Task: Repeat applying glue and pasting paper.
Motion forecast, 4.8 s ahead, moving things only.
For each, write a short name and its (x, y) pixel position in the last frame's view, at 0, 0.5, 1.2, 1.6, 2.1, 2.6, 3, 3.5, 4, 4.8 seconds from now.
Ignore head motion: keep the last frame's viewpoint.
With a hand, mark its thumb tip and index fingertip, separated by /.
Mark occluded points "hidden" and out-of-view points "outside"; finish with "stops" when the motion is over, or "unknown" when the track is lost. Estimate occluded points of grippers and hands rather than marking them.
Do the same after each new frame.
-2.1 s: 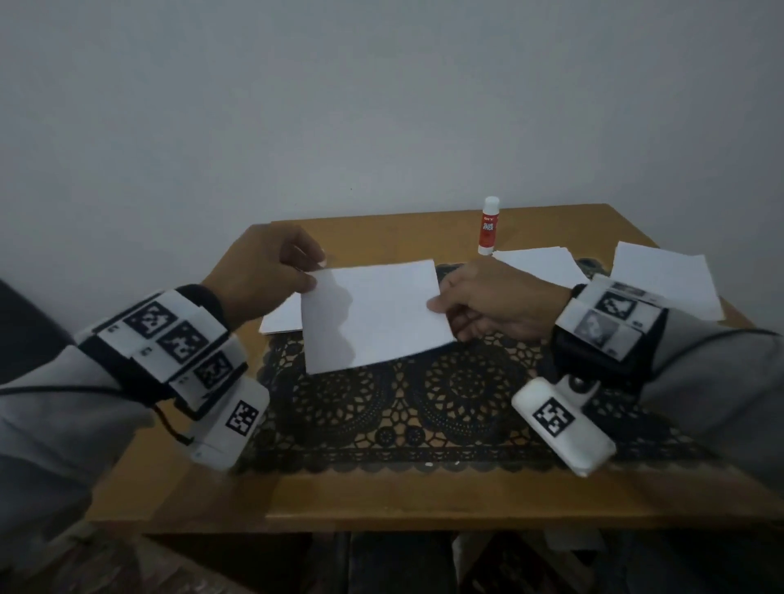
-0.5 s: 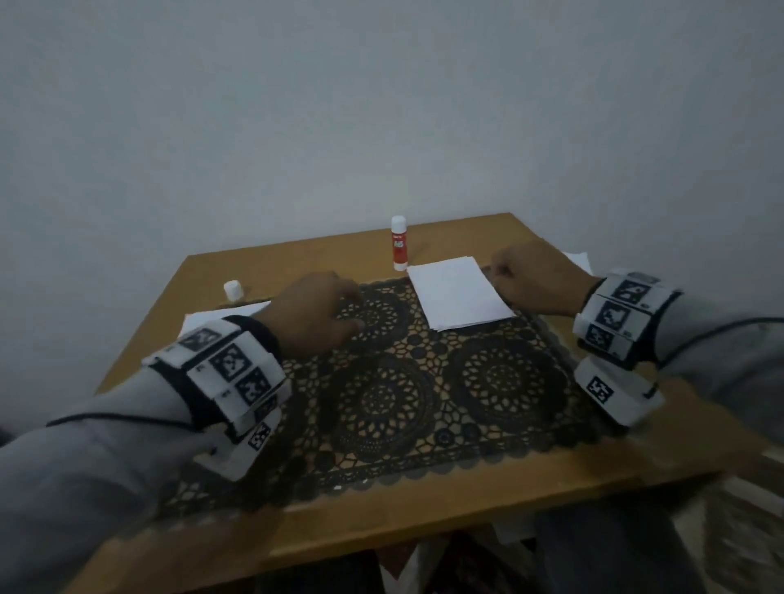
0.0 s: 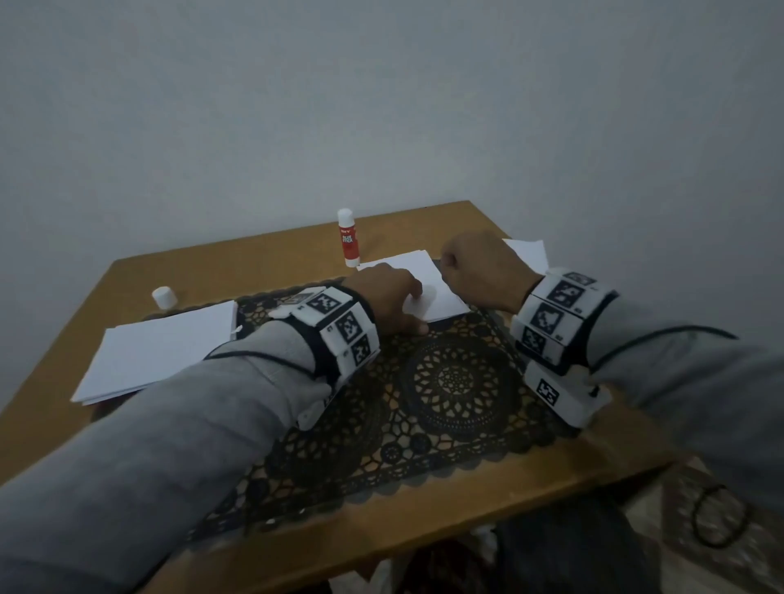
white paper sheet: (426, 284) (424, 277) (325, 389) (301, 412) (299, 411) (292, 415) (289, 423) (296, 420) (304, 414) (306, 413)
red and white glue stick: (349, 238) (349, 238) (349, 238) (349, 238) (346, 217) (255, 339) (242, 361) (291, 350) (355, 332) (356, 368)
left hand: (427, 325)/(417, 290) (411, 297)/(416, 307) (246, 384)/(266, 397) (208, 401)/(256, 411) (215, 421)/(276, 397) (263, 489)/(289, 410) (267, 485)/(292, 411) (274, 466)/(291, 430) (294, 425)/(334, 369) (297, 425)/(337, 362)
right hand: (449, 263)/(455, 277) (456, 246)/(469, 262) (450, 258)/(461, 273) (374, 257)/(386, 253) (336, 238)/(348, 238) (249, 325)/(263, 338) (216, 375)/(233, 375) (276, 357)/(297, 356) (338, 339)/(358, 338) (337, 389)/(344, 396)

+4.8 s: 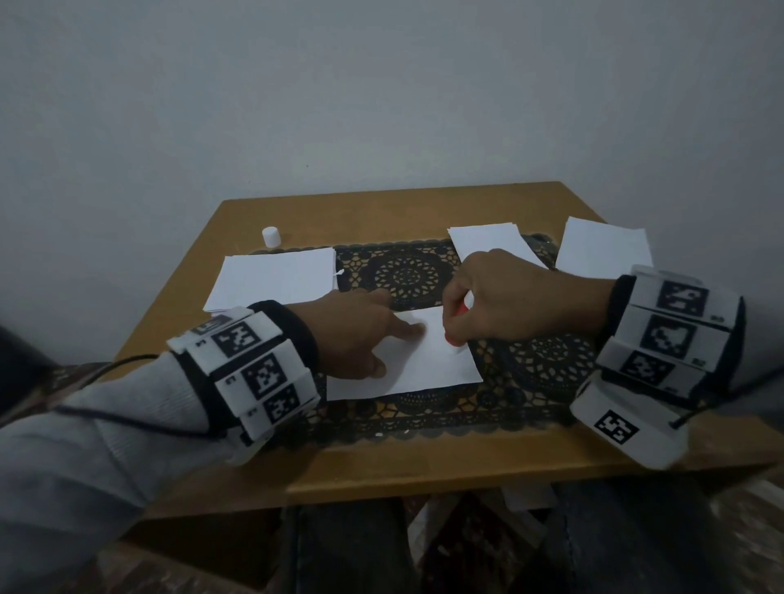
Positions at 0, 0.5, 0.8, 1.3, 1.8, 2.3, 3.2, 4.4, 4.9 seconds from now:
white paper sheet: (405, 353) (402, 352) (404, 354) (403, 337) (401, 367) (398, 364) (394, 366) (401, 348) (398, 348)
red and white glue stick: (461, 317) (493, 333) (523, 313) (507, 292) (462, 278) (454, 298) (438, 385) (459, 296) (466, 330)
left hand: (396, 361)/(435, 313) (413, 366)/(424, 318) (409, 366)/(402, 308) (385, 300)/(448, 273) (383, 339)/(407, 322) (401, 335)/(426, 327) (416, 302)/(440, 305) (384, 357)/(404, 320) (389, 360)/(408, 321)
right hand: (442, 333)/(447, 341) (469, 337)/(475, 350) (501, 309)/(500, 328) (486, 288)/(487, 299) (442, 275)/(455, 270) (437, 294)/(452, 291) (410, 391)/(427, 373) (441, 299)/(456, 296) (443, 335)/(461, 330)

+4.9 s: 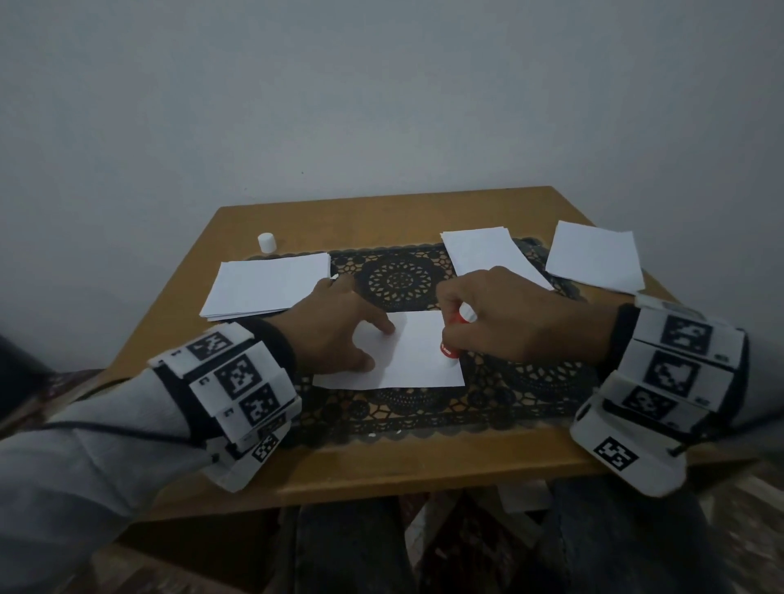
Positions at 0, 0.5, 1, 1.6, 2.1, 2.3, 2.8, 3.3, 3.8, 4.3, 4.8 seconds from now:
red and white glue stick: (456, 332) (479, 336) (446, 236) (403, 235) stops
white paper sheet: (595, 256) (595, 256) (595, 256) (595, 256) (595, 256) (593, 253) (589, 247) (586, 250) (591, 249) (581, 253) (566, 254)
stack of white paper: (595, 258) (595, 258) (595, 258) (595, 258) (595, 258) (595, 258) (595, 258) (595, 258) (601, 253) (585, 256) (567, 258)
right hand: (434, 336)/(452, 331) (457, 330)/(470, 335) (446, 245)/(443, 251) (395, 248)/(406, 230) (398, 249)/(410, 220) (463, 240)/(467, 216) (574, 281)/(573, 266) (576, 276)/(571, 265) (584, 277)/(581, 265) (572, 284)/(571, 257) (553, 280)/(559, 265)

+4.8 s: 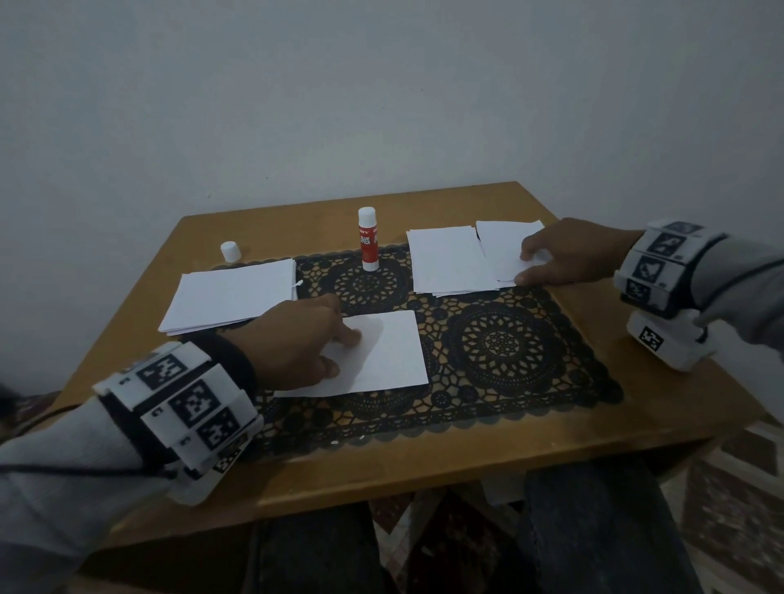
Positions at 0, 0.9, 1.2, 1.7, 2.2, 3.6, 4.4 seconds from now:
white paper sheet: (355, 353) (353, 352) (352, 353) (338, 373) (338, 373) hidden hidden
white paper sheet: (514, 251) (521, 247) (519, 234) (396, 250) (348, 329) (345, 356) (335, 359)
left hand: (345, 361)/(371, 326) (346, 360)/(372, 323) (353, 357)/(368, 327) (335, 274)/(335, 270) (305, 301)/(264, 330) (307, 336)/(283, 340) (322, 367)/(322, 325)
right hand: (515, 275)/(523, 260) (523, 260)/(539, 265) (533, 223)/(546, 231) (443, 170)/(462, 185) (405, 309)/(430, 323) (397, 345)/(430, 345) (366, 457)/(364, 360)

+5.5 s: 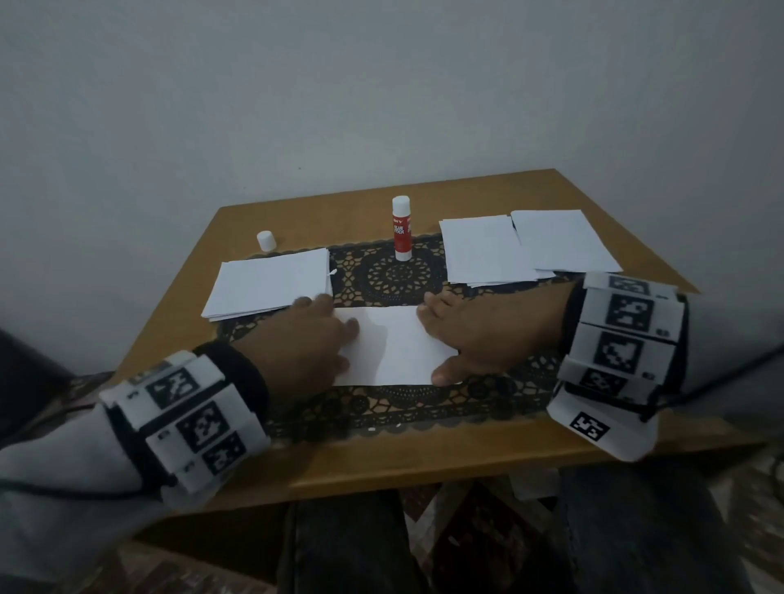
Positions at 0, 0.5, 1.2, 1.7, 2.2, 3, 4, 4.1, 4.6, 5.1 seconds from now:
white paper sheet: (390, 345) (388, 344) (389, 343) (393, 345) (388, 344) (390, 346) (385, 346) (384, 346) (380, 337) (293, 251)
left hand: (356, 361)/(367, 321) (393, 456)/(373, 369) (429, 395)/(409, 328) (378, 368)/(359, 309) (385, 425)/(369, 361) (387, 378)/(363, 317) (369, 355)/(367, 301) (371, 353)/(367, 302) (352, 307)/(350, 297) (250, 247)/(233, 232)
right hand: (432, 374)/(420, 304) (432, 372)/(423, 303) (430, 373)/(423, 303) (432, 376)/(422, 303) (432, 374)/(422, 303) (432, 376)/(420, 305) (426, 375)/(416, 303) (425, 375)/(416, 302) (419, 356)/(416, 290) (353, 249)/(361, 259)

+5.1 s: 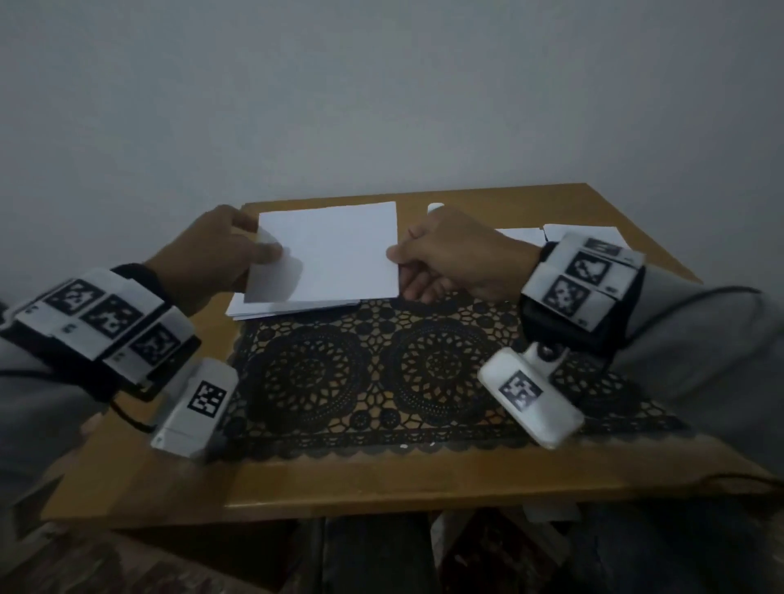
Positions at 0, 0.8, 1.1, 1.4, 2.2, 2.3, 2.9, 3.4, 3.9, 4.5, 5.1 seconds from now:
red and white glue stick: (435, 209) (435, 209) (435, 209) (435, 209) (435, 209) (435, 209) (435, 209) (435, 209) (435, 209) (440, 225) (387, 294)
white paper sheet: (326, 254) (298, 284) stops
white paper sheet: (521, 235) (521, 235) (521, 235) (521, 235) (521, 235) (521, 235) (523, 261) (522, 288) (439, 344) (439, 346) (434, 352)
left hand: (282, 247)/(265, 230) (265, 315)/(262, 288) (261, 323)/(260, 294) (266, 322)/(260, 285) (518, 296)/(522, 267) (527, 293)/(526, 257) (512, 279)/(507, 287) (455, 299)/(466, 306) (356, 324)/(386, 334) (378, 358)/(389, 345) (406, 401)/(398, 366)
right hand: (390, 255)/(397, 266) (327, 300)/(340, 259) (337, 303)/(341, 278) (368, 308)/(370, 289) (569, 236)/(580, 244) (563, 235)/(572, 245) (549, 242)/(557, 249) (543, 237)/(548, 244) (478, 255)/(486, 234) (428, 239)/(441, 237) (372, 302)/(379, 300)

